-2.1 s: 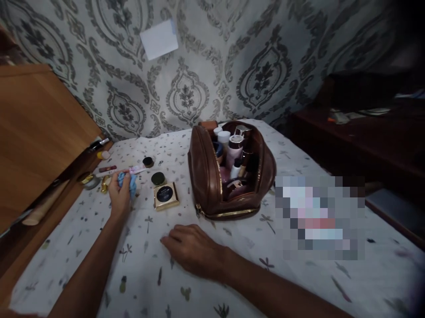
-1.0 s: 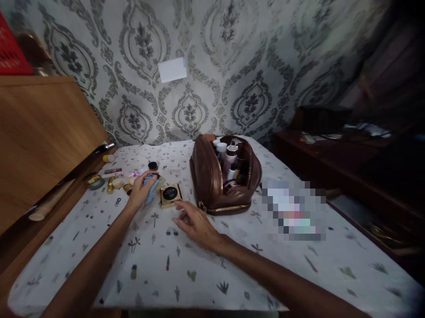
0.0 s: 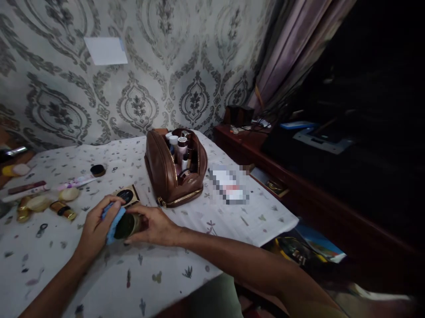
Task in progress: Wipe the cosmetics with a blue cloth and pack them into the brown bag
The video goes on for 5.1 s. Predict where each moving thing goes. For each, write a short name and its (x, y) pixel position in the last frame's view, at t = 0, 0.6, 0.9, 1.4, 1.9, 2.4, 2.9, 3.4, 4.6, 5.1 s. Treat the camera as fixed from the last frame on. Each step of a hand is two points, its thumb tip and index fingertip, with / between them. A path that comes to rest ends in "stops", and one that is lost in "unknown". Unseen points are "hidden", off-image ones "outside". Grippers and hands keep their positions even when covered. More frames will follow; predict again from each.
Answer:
blue cloth: (114, 221) (119, 215) (118, 215) (115, 219) (115, 216) (116, 217) (109, 224) (107, 230) (115, 226) (113, 230)
green jar with dark lid: (127, 226) (131, 207) (130, 208) (135, 214) (128, 210) (134, 211) (130, 218) (133, 224) (131, 214) (128, 222)
left hand: (120, 201)/(124, 205) (136, 215)/(132, 196) (135, 213)/(132, 199) (127, 230)/(131, 207) (131, 216)/(127, 208) (132, 219)/(133, 201) (114, 217)/(119, 220) (113, 216)/(132, 217) (121, 205)/(126, 215) (116, 209)/(134, 208)
right hand: (120, 251)/(121, 216) (132, 212)/(130, 210) (127, 214)/(130, 210) (138, 197)/(127, 230) (126, 215)/(130, 216) (138, 196)/(130, 227) (133, 202)/(130, 228) (139, 204)/(128, 243) (126, 224)/(135, 211) (124, 226)/(129, 219)

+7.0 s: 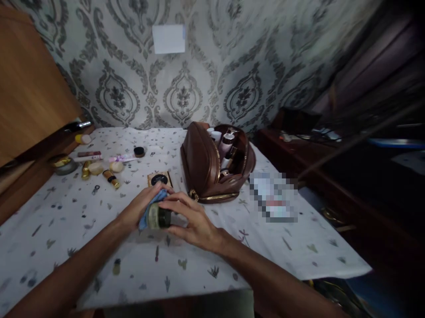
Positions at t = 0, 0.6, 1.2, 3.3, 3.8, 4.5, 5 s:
blue cloth: (150, 208) (178, 198) (204, 189) (204, 188) (204, 190) (163, 190) (131, 177)
green jar with dark lid: (159, 217) (260, 141) (230, 156) (219, 174) hidden hidden hidden
left hand: (165, 181)/(175, 193) (211, 187)/(225, 173) (203, 189)/(219, 184) (203, 189)/(222, 184) (202, 189)/(220, 183) (165, 186)/(169, 174) (118, 153)/(116, 154)
right hand: (164, 231)/(157, 206) (259, 151)/(269, 126) (237, 155)/(238, 155) unknown

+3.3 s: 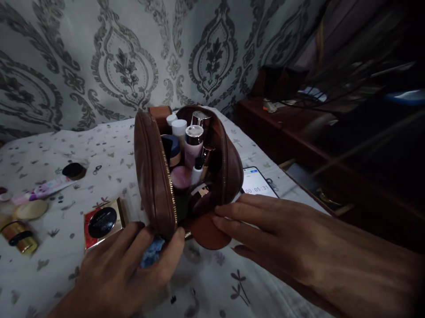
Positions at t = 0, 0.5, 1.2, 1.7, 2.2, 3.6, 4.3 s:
blue cloth: (152, 253) (154, 253) (90, 258) (48, 230) (22, 213) outside (28, 309)
pink and white tube: (43, 190) (43, 190) (43, 190) (43, 190) (52, 185) (58, 271) (81, 253)
left hand: (154, 246)/(186, 232) (153, 246)/(181, 230) (94, 247)/(98, 222) (18, 194)/(24, 192) (43, 198)/(37, 189) (38, 299)/(73, 248) (57, 267)/(77, 255)

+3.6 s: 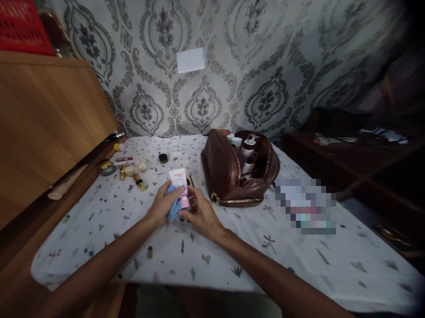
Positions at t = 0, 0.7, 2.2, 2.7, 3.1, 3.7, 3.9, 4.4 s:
blue cloth: (173, 205) (164, 200) (179, 182) (170, 188) (164, 193) (179, 199) (165, 195) (161, 197)
pink and white tube: (180, 188) (184, 188) (181, 201) (182, 201) (179, 199) (184, 201) (178, 199) (177, 198)
left hand: (187, 186)/(184, 182) (179, 186)/(178, 190) (188, 176)/(186, 174) (178, 195)/(183, 192) (171, 191)/(170, 190) (187, 202)/(181, 198) (176, 193)/(166, 197) (169, 186)/(158, 194)
right hand: (179, 211)/(183, 187) (186, 197)/(189, 187) (185, 208)/(186, 197) (184, 207)/(189, 202) (183, 206)/(188, 199) (182, 205)/(187, 199) (182, 204)/(187, 199) (184, 204)/(185, 194)

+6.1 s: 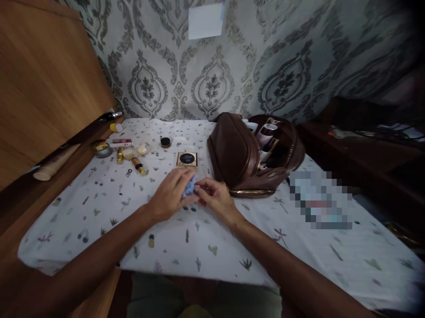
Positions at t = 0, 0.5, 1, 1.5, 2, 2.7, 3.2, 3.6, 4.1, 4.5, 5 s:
blue cloth: (189, 187) (176, 190) (181, 190) (178, 195) (174, 194) (171, 194) (172, 195) (168, 196) (176, 199) (176, 206) (185, 202)
pink and white tube: (195, 188) (190, 190) (200, 180) (198, 207) (193, 203) (193, 199) (195, 201) (198, 205) (190, 211) (189, 224) (200, 208)
left hand: (197, 193)/(197, 173) (181, 190)/(182, 184) (194, 193)/(185, 201) (188, 186)/(191, 191) (181, 173)/(185, 187) (184, 184)/(181, 189) (187, 184)/(187, 185) (186, 188)/(189, 183) (187, 180)/(184, 191) (197, 185)/(185, 199) (206, 180)/(196, 188)
right hand: (191, 188)/(194, 189) (196, 181)/(202, 192) (195, 187)/(194, 185) (185, 208)/(187, 205) (182, 209)/(188, 209) (185, 204)/(191, 207) (184, 205)/(190, 205) (189, 200)/(187, 202) (187, 200)/(183, 208) (189, 215)/(183, 215) (207, 197)/(197, 193)

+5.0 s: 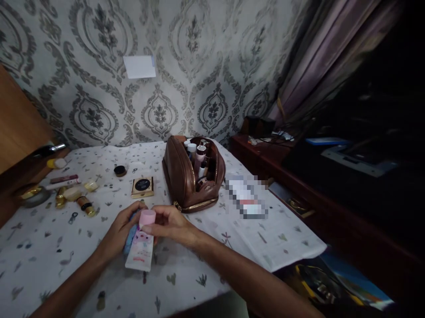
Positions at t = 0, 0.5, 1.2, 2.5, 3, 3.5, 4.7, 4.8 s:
blue cloth: (131, 238) (198, 229) (199, 227) (190, 211) (186, 206) (165, 224) hidden hidden
pink and white tube: (142, 242) (234, 168) (212, 168) (211, 177) stops
left hand: (149, 209)/(145, 218) (205, 209)/(202, 196) (199, 208)/(205, 195) (182, 204)/(200, 192) (184, 208)/(200, 194) (170, 233)/(167, 221) (91, 181)/(94, 176) (97, 182)/(101, 175)
right hand: (142, 231)/(143, 224) (247, 153)/(249, 146) (206, 169)/(211, 166) (222, 199)/(212, 193) (219, 207)/(209, 190) (188, 219)/(175, 218) (138, 223)/(136, 225) (139, 224)/(137, 225)

